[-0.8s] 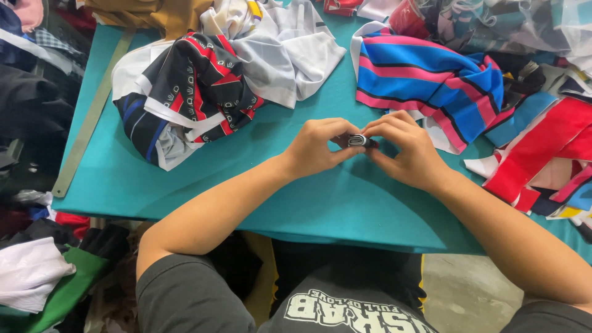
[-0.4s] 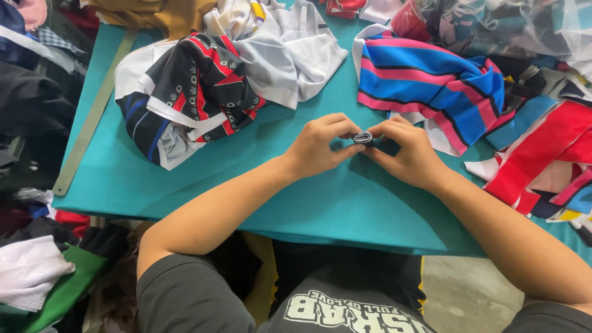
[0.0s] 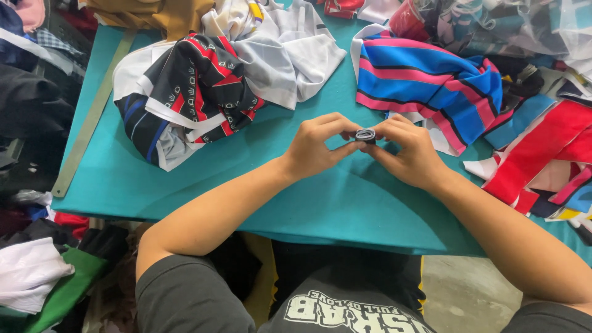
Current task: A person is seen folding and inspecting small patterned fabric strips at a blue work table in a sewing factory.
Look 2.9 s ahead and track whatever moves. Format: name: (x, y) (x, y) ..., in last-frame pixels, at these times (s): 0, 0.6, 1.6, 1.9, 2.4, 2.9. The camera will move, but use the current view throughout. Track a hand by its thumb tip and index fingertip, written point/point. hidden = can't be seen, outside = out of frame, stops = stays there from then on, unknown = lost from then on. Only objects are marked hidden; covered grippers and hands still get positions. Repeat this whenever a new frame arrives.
rolled black and red fabric strip: (365, 137) (367, 146) (369, 148) (364, 143) (359, 144) (367, 142)
left hand: (364, 141)/(363, 131) (366, 162)/(385, 132) (372, 164)/(378, 130) (368, 154)/(366, 127) (363, 148)/(349, 144) (370, 159)/(374, 117)
right hand: (362, 144)/(364, 138) (357, 148)/(364, 144) (366, 147)/(363, 142) (364, 151)/(360, 142) (359, 156)/(356, 141) (364, 149)/(364, 143)

